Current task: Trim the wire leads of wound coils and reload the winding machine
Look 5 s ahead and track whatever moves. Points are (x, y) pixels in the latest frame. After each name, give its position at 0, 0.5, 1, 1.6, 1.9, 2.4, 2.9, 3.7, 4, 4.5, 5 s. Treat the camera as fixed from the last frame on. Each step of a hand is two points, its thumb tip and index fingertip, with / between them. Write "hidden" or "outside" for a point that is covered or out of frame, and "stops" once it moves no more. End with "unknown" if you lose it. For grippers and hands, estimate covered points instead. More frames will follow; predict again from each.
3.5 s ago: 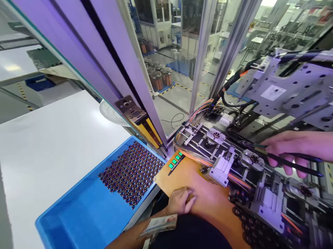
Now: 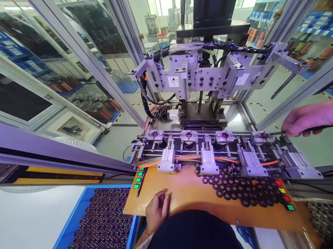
black-handled wire cutters: hidden hidden (288, 140) (191, 189) (192, 187) (190, 190) stops
copper-wound coil: (155, 133) (155, 133) (155, 133) (155, 133) (155, 133) (155, 133) (154, 155) (152, 197) (159, 193) (158, 193) (160, 187)
copper-wound coil: (189, 134) (189, 134) (189, 134) (189, 134) (189, 134) (189, 134) (189, 133) (189, 132) (190, 130) (186, 129) (169, 189)
left hand: (168, 196)/(166, 192) (167, 196)/(165, 192) (167, 197)/(165, 193) (187, 210)/(187, 200) (185, 206)/(186, 197) (151, 150)/(149, 138) unknown

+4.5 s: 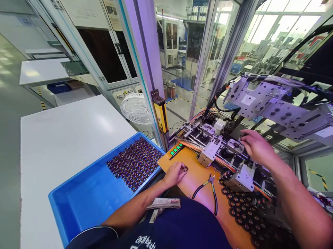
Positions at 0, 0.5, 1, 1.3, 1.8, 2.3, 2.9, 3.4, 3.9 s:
copper-wound coil: (241, 139) (193, 173) stops
copper-wound coil: (272, 168) (272, 168) (272, 168) (274, 168) (275, 168) (288, 186) (253, 185) (182, 171) hidden
copper-wound coil: hidden hidden hidden (319, 196) (317, 196) (317, 197) (289, 194) (189, 176) hidden
left hand: (185, 172)/(185, 169) (188, 170)/(188, 164) (232, 163)/(232, 155) (273, 174)/(274, 169) (273, 173)/(274, 170) (293, 195)/(289, 191) (256, 195)/(255, 184) (182, 177)/(184, 170) (195, 175)/(195, 165)
right hand: (238, 143)/(238, 144) (194, 177)/(193, 174) (311, 201)/(311, 197) (314, 197)/(314, 196) (310, 201)/(311, 199) (311, 200)/(315, 199) (290, 201)/(285, 198) (188, 183)/(189, 180) (235, 224)/(235, 219)

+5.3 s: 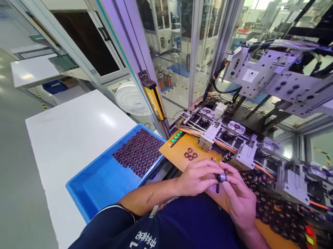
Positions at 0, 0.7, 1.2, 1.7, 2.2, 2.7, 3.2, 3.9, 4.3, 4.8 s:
black unwound stator core: (222, 178) (211, 107) (208, 110) stops
black unwound stator core: hidden hidden hidden hidden hidden hidden hidden (240, 191) (233, 181) (245, 127)
left hand: (221, 183)/(225, 174) (193, 157)/(188, 145) (191, 156)/(188, 145) (191, 155)/(188, 145) (191, 155)/(189, 145) (194, 133)/(193, 122) (213, 121)/(212, 114) (233, 193)/(237, 177) (231, 188)/(238, 178) (194, 155)/(189, 142)
right hand: (223, 182)/(219, 181) (207, 108)/(211, 108) (206, 112)/(208, 111) (205, 112)/(208, 111) (207, 118)/(207, 115) (242, 141)/(237, 128) (258, 213)/(257, 200) (240, 198)/(238, 195) (234, 189)/(232, 186) (246, 130)/(243, 131)

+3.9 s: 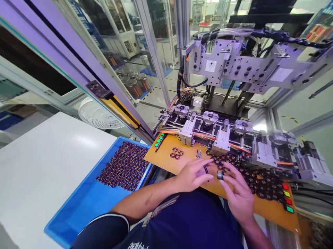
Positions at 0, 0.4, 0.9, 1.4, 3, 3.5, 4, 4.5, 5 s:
black unwound stator core: (220, 175) (209, 168) (214, 115) (210, 114) hidden (211, 115) stops
black unwound stator core: hidden hidden hidden hidden hidden hidden hidden (219, 179) (207, 168)
left hand: (213, 179)/(215, 162) (209, 175)/(213, 164) (178, 154)/(169, 142) (177, 153)/(170, 143) (208, 130)/(214, 118) (219, 146)/(221, 133) (211, 166)/(211, 164) (219, 186)/(215, 171) (209, 174)/(209, 162)
right hand: (222, 181)/(220, 179) (213, 175)/(210, 173) (215, 117)/(214, 119) (211, 116)/(210, 117) unknown

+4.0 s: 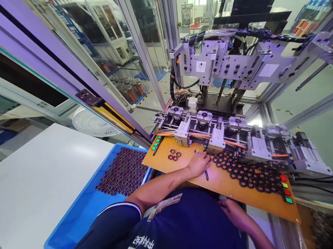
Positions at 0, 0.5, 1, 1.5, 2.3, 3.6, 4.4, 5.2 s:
black unwound stator core: hidden (214, 177) (203, 167) (238, 118) stops
black unwound stator core: hidden hidden hidden hidden hidden (215, 169) (246, 138) (275, 127)
left hand: (209, 165)/(209, 162) (214, 183)/(211, 169) (204, 172)/(205, 160) (183, 165)/(183, 163) (209, 171)/(214, 164) (211, 169)/(214, 167) (190, 158)/(190, 146) (173, 160)/(167, 152)
right hand: (216, 205)/(217, 206) (217, 176)/(211, 170) (209, 167)/(205, 169) (239, 118)/(239, 120) (247, 128)/(235, 123) (217, 171)/(215, 167) (248, 141)/(246, 143) (278, 128)/(277, 129)

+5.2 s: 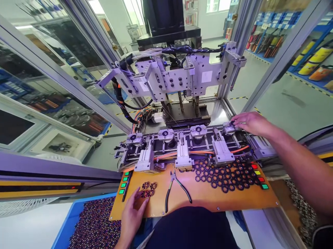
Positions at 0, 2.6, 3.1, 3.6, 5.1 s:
copper-wound coil: (144, 194) (126, 211) outside outside outside
left hand: (147, 198)/(140, 188) (130, 216)/(124, 200) outside outside outside

